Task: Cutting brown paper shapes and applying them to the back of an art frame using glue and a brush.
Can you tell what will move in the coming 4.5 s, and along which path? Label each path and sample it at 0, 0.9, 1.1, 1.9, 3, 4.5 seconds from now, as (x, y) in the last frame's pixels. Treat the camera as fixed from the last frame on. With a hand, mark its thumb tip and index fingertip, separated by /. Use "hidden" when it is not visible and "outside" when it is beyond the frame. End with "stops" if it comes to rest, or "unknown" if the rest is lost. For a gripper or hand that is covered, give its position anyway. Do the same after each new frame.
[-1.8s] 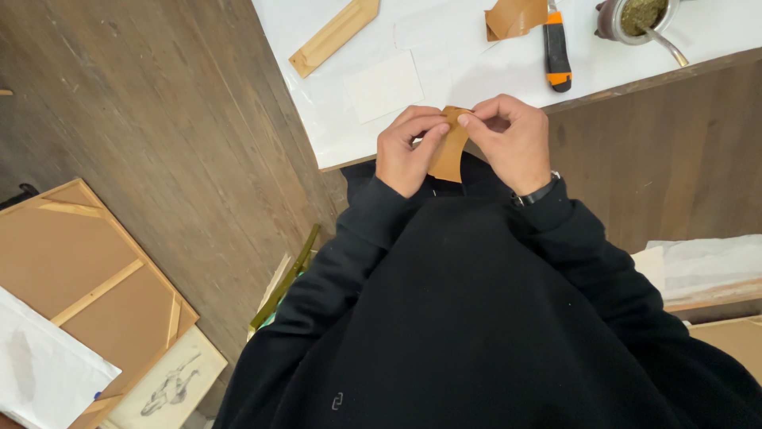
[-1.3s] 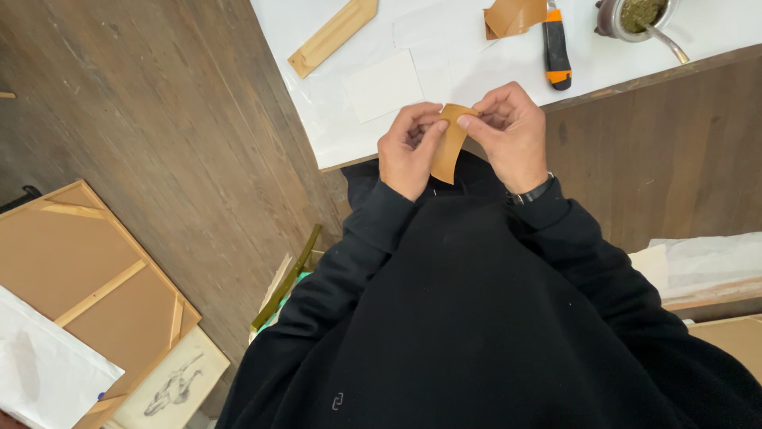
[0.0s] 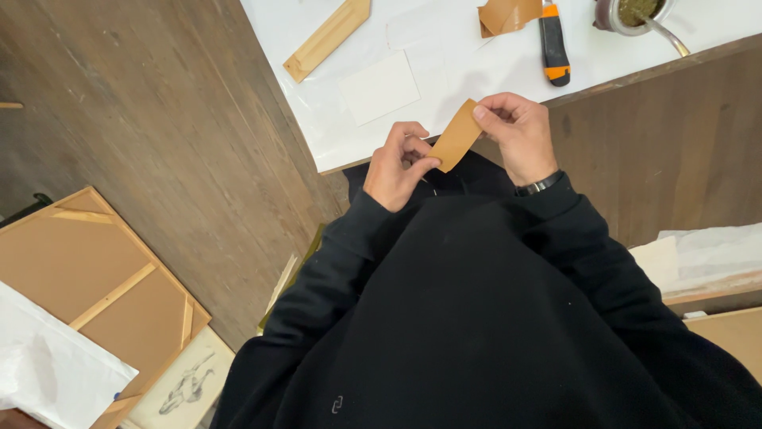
brown paper strip: (456, 136) (435, 142) (431, 138) (422, 110) (436, 132) (382, 109)
brown paper strip: (508, 13) (508, 13) (508, 10) (440, 107) hidden hidden
left hand: (440, 160)/(425, 136) (427, 132)/(406, 124) (420, 131)/(416, 132) (416, 100)/(415, 97) (432, 119)/(436, 113) (361, 110)/(369, 104)
right hand: (476, 108)/(480, 108) (470, 83)/(469, 80) (500, 35)/(501, 26) (464, 146)/(460, 125) (453, 110)/(466, 97) (399, 110)/(406, 98)

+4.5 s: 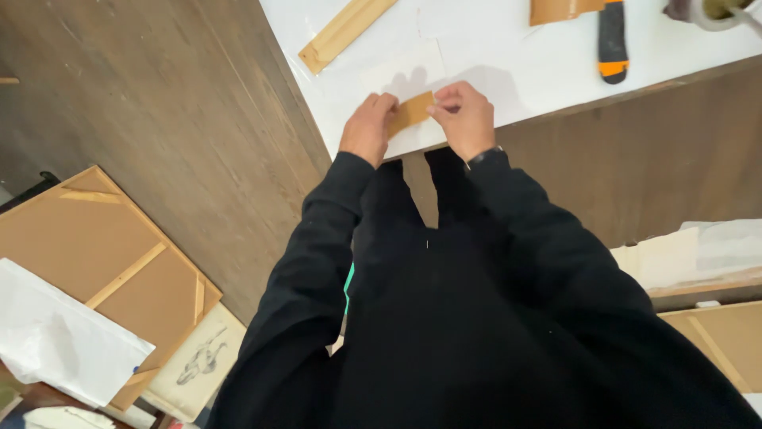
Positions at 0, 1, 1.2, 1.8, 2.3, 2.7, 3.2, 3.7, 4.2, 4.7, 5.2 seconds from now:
brown paper strip: (411, 112) (400, 74) (401, 75) (399, 77) (413, 68) (407, 70) (410, 73) stops
mitred wooden slat: (346, 30) (346, 30) (346, 30) (386, 55) (367, 87) (367, 89) (371, 87) (371, 87) (372, 89) (379, 83) (366, 85)
left hand: (389, 113)/(398, 106) (381, 92)/(397, 68) (378, 82)/(394, 67) (357, 96)/(369, 55) (339, 110)/(362, 84) (343, 104)/(363, 85) (373, 95)/(388, 71) (374, 94)/(390, 73) (378, 94)/(390, 74) (371, 88)/(385, 72) (367, 97)/(383, 73)
right hand: (429, 112)/(438, 99) (407, 116)/(391, 85) (397, 118)/(387, 86) (399, 119)/(384, 85) (392, 113)/(392, 93) (403, 118)/(401, 93) (407, 119)/(395, 80) (411, 123)/(397, 83) (411, 123)/(397, 83) (407, 116)/(399, 78) (395, 86)/(392, 72)

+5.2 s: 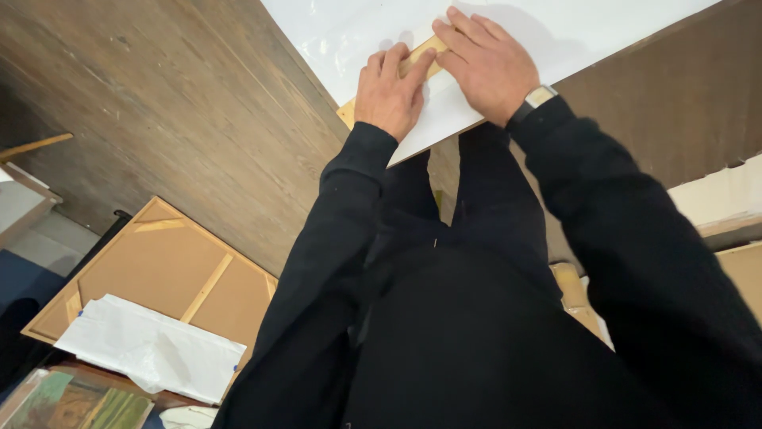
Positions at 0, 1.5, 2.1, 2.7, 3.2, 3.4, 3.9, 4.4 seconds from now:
mitred wooden slat: (407, 67) (435, 58) stops
orange and black utility knife: hidden hidden outside (470, 97) (460, 83) (459, 83) (454, 88) (446, 108)
left hand: (413, 82)/(429, 49) (415, 74)/(421, 54) (410, 78)/(428, 50) (395, 65)/(435, 39) (395, 63)/(444, 44) (395, 63)/(443, 45) (394, 63)/(444, 43) (389, 66)/(440, 43)
right hand: (448, 63)/(441, 47) (556, 35)/(558, 42) outside (451, 127)/(485, 89) (446, 116)/(468, 73) (445, 115)/(467, 72) (442, 122)/(462, 80) (436, 140)/(454, 100)

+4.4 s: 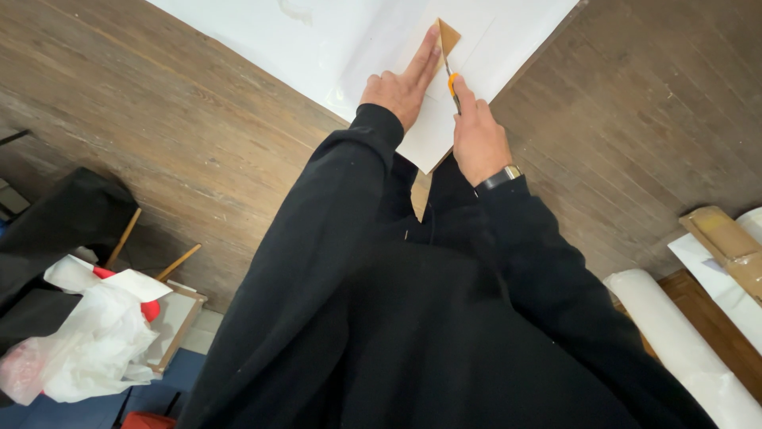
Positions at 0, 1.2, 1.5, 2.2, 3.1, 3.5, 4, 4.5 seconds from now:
orange and black utility knife: (454, 89) (456, 67) (452, 67) (454, 69) (502, 57) (535, 7) stops
right hand: (459, 122)/(459, 80) (459, 100)/(464, 54) (454, 101)/(459, 55) (460, 103)/(460, 60) (494, 87)/(514, 39) (478, 62)/(493, 35) (457, 67)/(468, 72) (465, 53)/(462, 36)

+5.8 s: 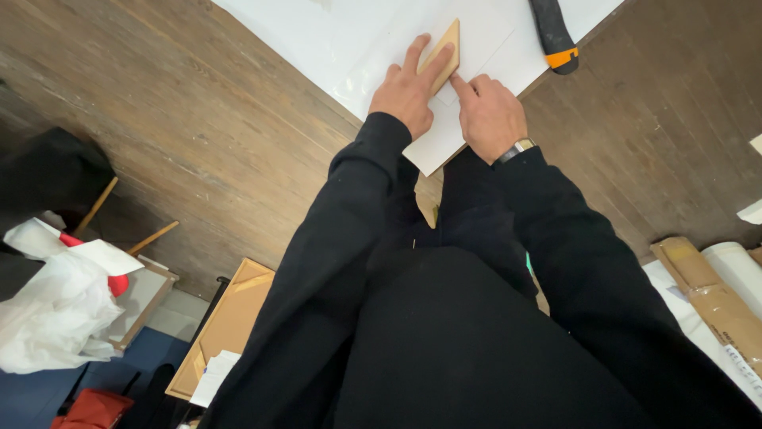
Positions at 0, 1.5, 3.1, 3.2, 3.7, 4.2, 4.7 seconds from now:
mitred wooden slat: (439, 63) (380, 64) stops
left hand: (406, 102)/(449, 49) (438, 85)/(425, 76) outside outside outside outside outside
right hand: (467, 99)/(456, 74) (473, 48)/(475, 51) unknown

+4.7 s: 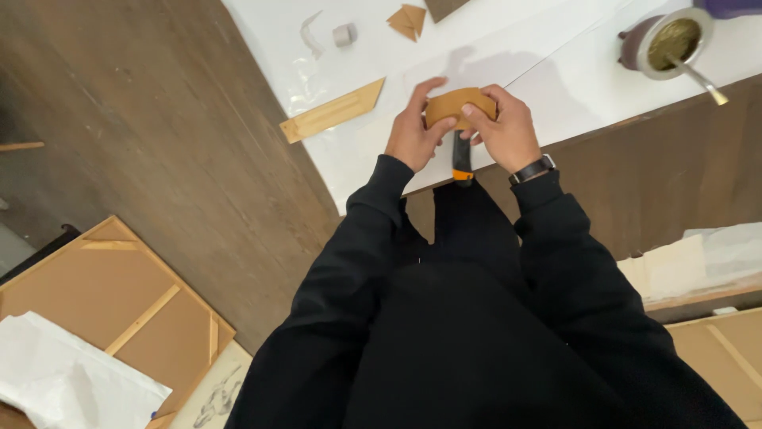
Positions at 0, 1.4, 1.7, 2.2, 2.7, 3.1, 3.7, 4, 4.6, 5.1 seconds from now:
brown paper strip: (461, 106) (378, 163) (380, 157) (379, 161) (383, 158) (381, 155) (374, 163) (372, 165) (349, 168) (349, 167)
left hand: (448, 121)/(441, 91) (372, 159)/(361, 142) (373, 162)/(365, 145) (374, 155)/(369, 144) (362, 158)/(361, 141) (354, 151)/(340, 143) (358, 149)/(349, 135) (359, 154)/(348, 134) (340, 142)/(341, 127) (334, 143)/(338, 124)
right hand: (468, 108)/(470, 100) (396, 158)/(403, 139) (400, 156)/(401, 143) (391, 154)/(395, 154) (396, 149)/(400, 150) (394, 151)/(399, 151) (375, 164)/(380, 162) (374, 171)/(376, 165) (357, 183)/(361, 172) (362, 182)/(364, 181)

